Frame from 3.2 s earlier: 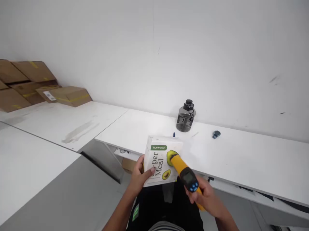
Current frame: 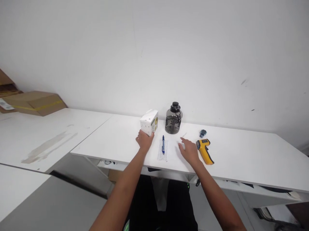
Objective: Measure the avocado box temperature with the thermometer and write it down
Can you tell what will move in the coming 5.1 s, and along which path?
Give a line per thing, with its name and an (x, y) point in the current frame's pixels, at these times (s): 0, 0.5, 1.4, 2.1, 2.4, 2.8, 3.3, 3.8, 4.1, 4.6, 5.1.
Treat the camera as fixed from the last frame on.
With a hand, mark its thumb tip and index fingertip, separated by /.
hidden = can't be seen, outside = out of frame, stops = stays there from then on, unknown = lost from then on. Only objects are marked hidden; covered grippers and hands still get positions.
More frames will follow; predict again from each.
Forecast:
blue pen: (163, 145) (156, 138) (169, 135) (170, 133) (170, 133) (170, 134) (171, 134) (172, 134) (173, 135) (172, 138) (169, 144)
right hand: (180, 143)/(181, 138) (165, 136)/(163, 133) (171, 138)/(171, 136) (170, 138)/(170, 141) (170, 138)/(170, 141) (170, 139)/(170, 142) (170, 138)/(170, 141) (170, 138)/(170, 142) (170, 139)/(170, 142) (172, 138)/(170, 135) (183, 140)/(183, 135)

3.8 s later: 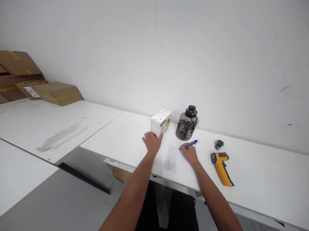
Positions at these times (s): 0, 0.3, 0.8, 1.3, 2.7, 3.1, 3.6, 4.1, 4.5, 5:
white avocado meal box: (161, 123) (160, 123) (160, 123) (159, 122) (159, 179) (158, 181) (154, 160) (161, 132) stops
yellow infrared thermometer: (221, 167) (221, 167) (221, 167) (221, 167) (183, 228) outside (190, 213) (202, 198) (205, 187) (204, 177)
blue pen: (189, 144) (189, 145) (187, 148) (183, 154) stops
left hand: (162, 133)/(150, 132) (162, 133)/(150, 132) (161, 134)/(150, 132) (161, 133)/(153, 134) (141, 203)/(134, 177) (139, 206)/(133, 178) (143, 175)/(134, 166) (161, 139)/(150, 136) (163, 145)/(153, 143) (163, 146)/(153, 143)
right hand: (182, 145)/(181, 148) (182, 146)/(181, 149) (184, 144)/(181, 141) (196, 149)/(197, 143) outside/(177, 222) outside/(177, 224) outside/(185, 201) (194, 202)/(194, 189) (196, 190)/(196, 183) (199, 179)/(208, 166)

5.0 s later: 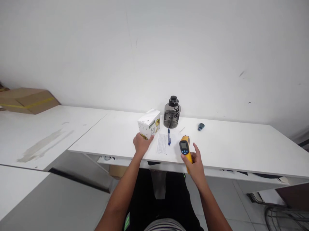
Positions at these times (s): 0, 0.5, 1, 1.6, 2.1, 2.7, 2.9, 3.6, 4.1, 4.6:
yellow infrared thermometer: (186, 151) (193, 141) (195, 143) stops
blue pen: (169, 137) (169, 137) (169, 137) (167, 132) (175, 135) stops
right hand: (183, 154)/(191, 144) (191, 145)/(194, 139) (170, 132)/(171, 130) (172, 132)/(169, 130) (169, 131)/(169, 135) (168, 132)/(171, 137) stops

